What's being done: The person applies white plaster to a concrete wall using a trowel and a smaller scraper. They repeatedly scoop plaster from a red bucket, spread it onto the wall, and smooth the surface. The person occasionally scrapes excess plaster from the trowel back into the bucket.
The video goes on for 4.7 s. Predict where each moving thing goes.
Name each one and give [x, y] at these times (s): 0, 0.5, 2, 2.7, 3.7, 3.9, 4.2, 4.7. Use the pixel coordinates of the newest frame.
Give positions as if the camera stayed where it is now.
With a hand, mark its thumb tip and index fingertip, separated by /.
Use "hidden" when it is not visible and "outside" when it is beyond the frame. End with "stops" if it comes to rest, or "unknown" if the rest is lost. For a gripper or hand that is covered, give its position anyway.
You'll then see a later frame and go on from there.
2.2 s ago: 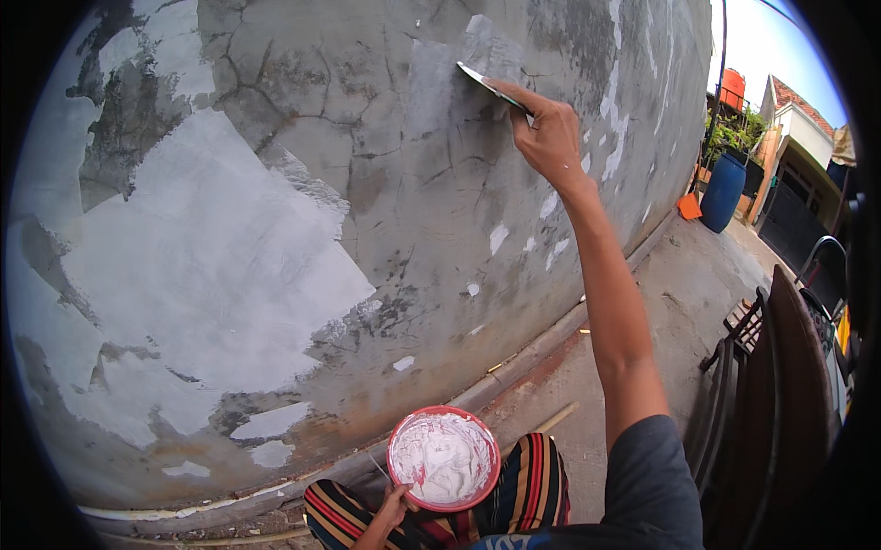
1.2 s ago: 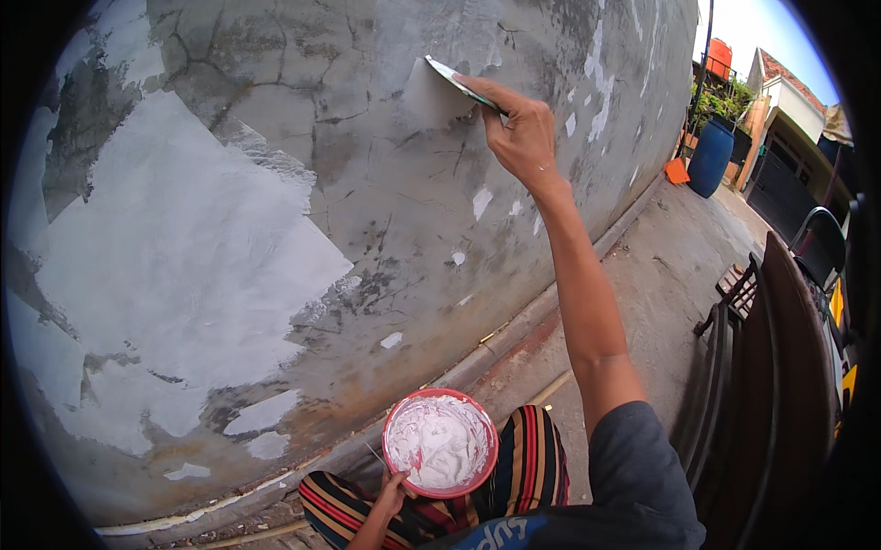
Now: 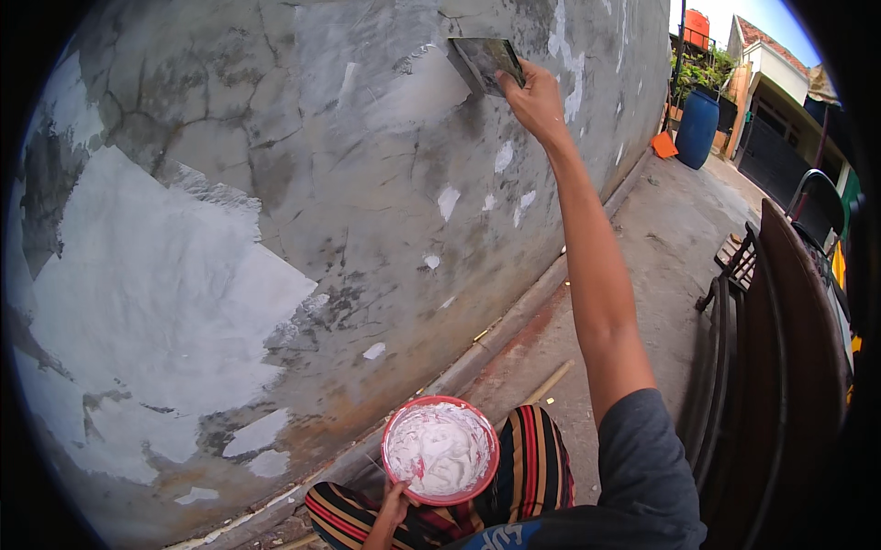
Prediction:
wide flat metal trowel: [486, 65] [431, 105] [395, 162] [423, 168] [427, 148] [392, 190] [489, 93] [471, 64]
right hand: [500, 74]/[497, 63] [443, 123]/[434, 99] [378, 206]/[377, 169] [426, 176]/[424, 170] [437, 166]/[431, 143] [418, 193]/[411, 173] [489, 102]/[492, 97] [466, 89]/[466, 66]

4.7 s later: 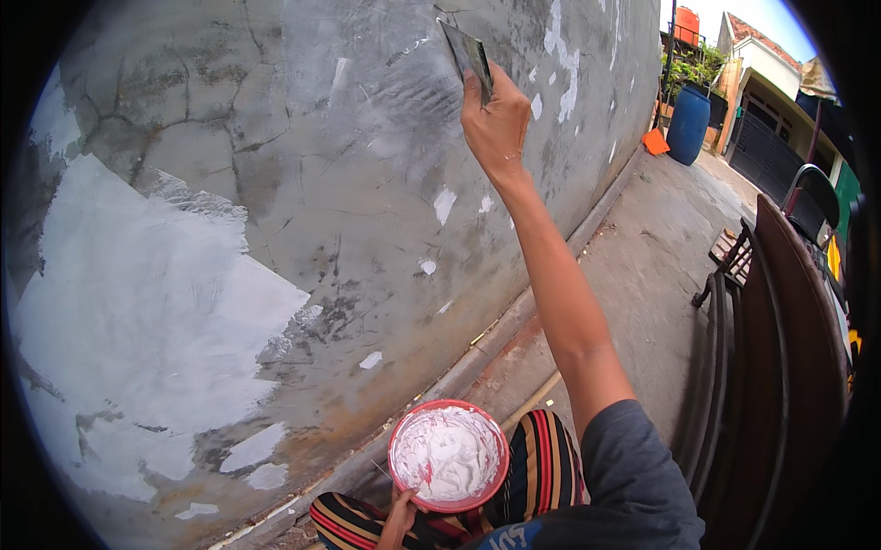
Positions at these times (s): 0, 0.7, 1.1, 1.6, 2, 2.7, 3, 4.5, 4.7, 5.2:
wide flat metal trowel: [467, 59] [480, 15] [407, 64] [471, 14] [483, 6] outside [433, 58] [334, 162] [417, 35] [290, 51]
right hand: [462, 85]/[462, 61] [488, 23]/[491, 19] [431, 107]/[413, 65] [481, 38]/[475, 12] [487, 35]/outside [508, 10]/outside [460, 76]/[444, 51] [377, 186]/[354, 154] [426, 70]/[418, 46] [332, 103]/[305, 50]

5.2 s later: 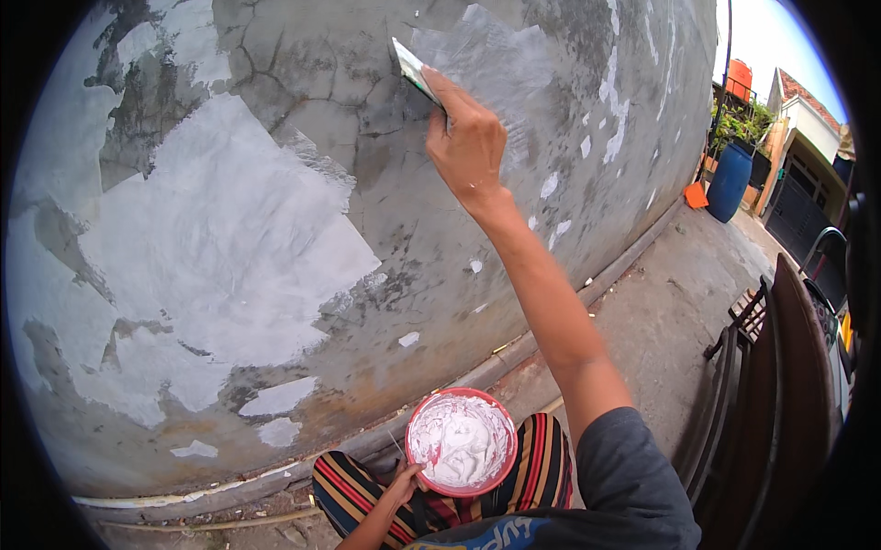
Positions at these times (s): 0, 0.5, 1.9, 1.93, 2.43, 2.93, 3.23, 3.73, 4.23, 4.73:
wide flat metal trowel: [416, 73] [414, 116] [377, 177] [381, 197] [374, 85] [379, 205] [399, 146] [379, 128] [367, 171] [471, 8]
right hand: [440, 120]/[429, 76] [438, 151]/[414, 117] [417, 183]/[374, 147] [418, 205]/[375, 173] [412, 108]/[373, 79] [403, 226]/[367, 189] [440, 181]/[404, 139] [430, 148]/[392, 113] [412, 191]/[362, 157] [483, 41]/[462, 12]

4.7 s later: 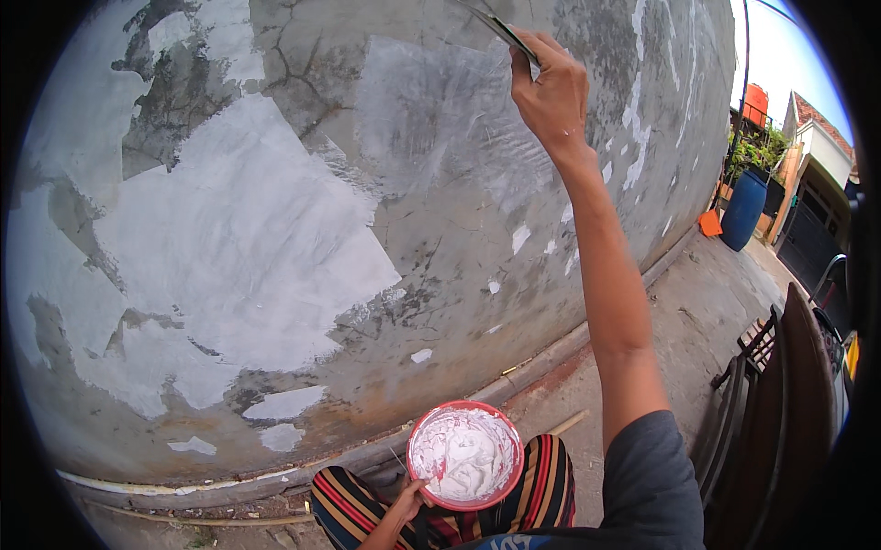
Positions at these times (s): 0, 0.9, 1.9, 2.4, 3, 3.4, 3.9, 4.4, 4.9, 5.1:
wide flat metal trowel: [502, 30] [523, 60] [376, 67] [414, 17] [339, 112] [351, 94] [302, 130] [262, 150] [281, 197] [283, 209]
right hand: [512, 64]/[494, 34] [511, 75]/[507, 77] [404, 102]/[372, 63] [414, 50]/[417, 24] [375, 135]/[330, 101] [400, 137]/[363, 91] [345, 156]/[315, 116] [318, 163]/[269, 125] [310, 223]/[266, 175] [336, 214]/[274, 178]

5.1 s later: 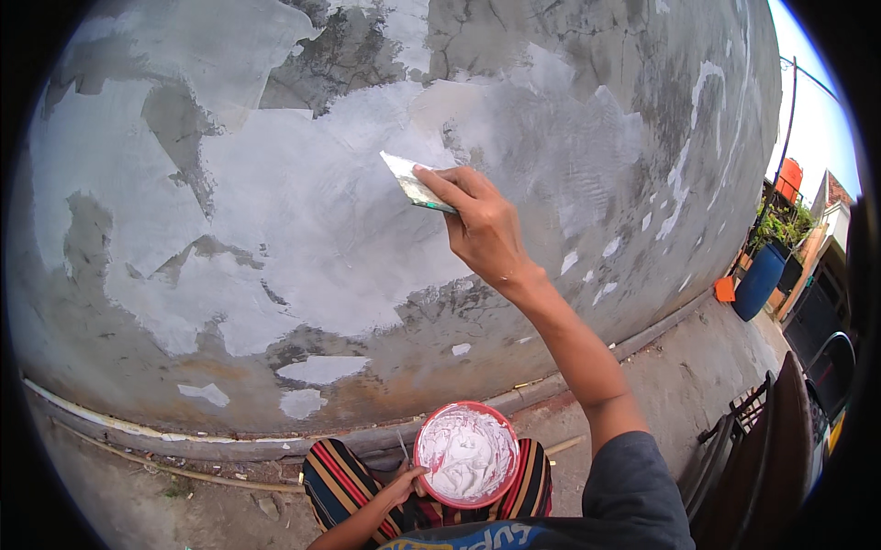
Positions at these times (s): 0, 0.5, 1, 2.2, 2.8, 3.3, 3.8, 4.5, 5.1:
wide flat metal trowel: [420, 183] [468, 187] [464, 156] [493, 202] [470, 152] [445, 71] [435, 62] [394, 92] [459, 4]
right hand: [461, 201]/[426, 155] [485, 198]/[448, 177] [484, 162]/[441, 144] [507, 213]/[469, 187] [487, 169]/[454, 126] [461, 102]/[442, 63] [453, 91]/[445, 64] [423, 106]/[412, 76] [468, 32]/[442, 8]

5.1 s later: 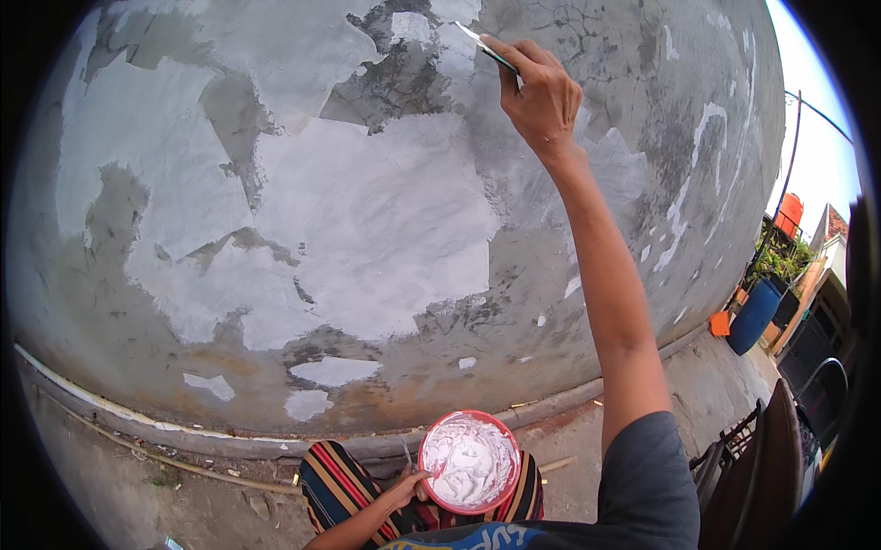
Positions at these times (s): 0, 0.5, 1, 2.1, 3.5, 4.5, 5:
red plaster bucket: [469, 462] [461, 459] [458, 457] [461, 460] [512, 467] [481, 448] [489, 444]
wide flat metal trowel: [487, 48] [452, 88] [488, 111] [515, 145] [568, 417] [496, 433] [458, 448]
small narrow scraper: [409, 455] [400, 454] [397, 454] [400, 452] [464, 479] [441, 460] hidden
left hand: [424, 472]/[420, 467] [422, 474]/[417, 464] [420, 470]/[415, 464] [420, 469]/[416, 462] [488, 486]/[478, 482] [464, 466]/[437, 459] [452, 458]/[460, 459]
right hand: [492, 74]/[472, 50] [479, 97]/[455, 80] [517, 114]/[484, 97] [546, 160]/[515, 128] [574, 412]/[568, 410] [503, 438]/[493, 438] [468, 453]/[464, 450]

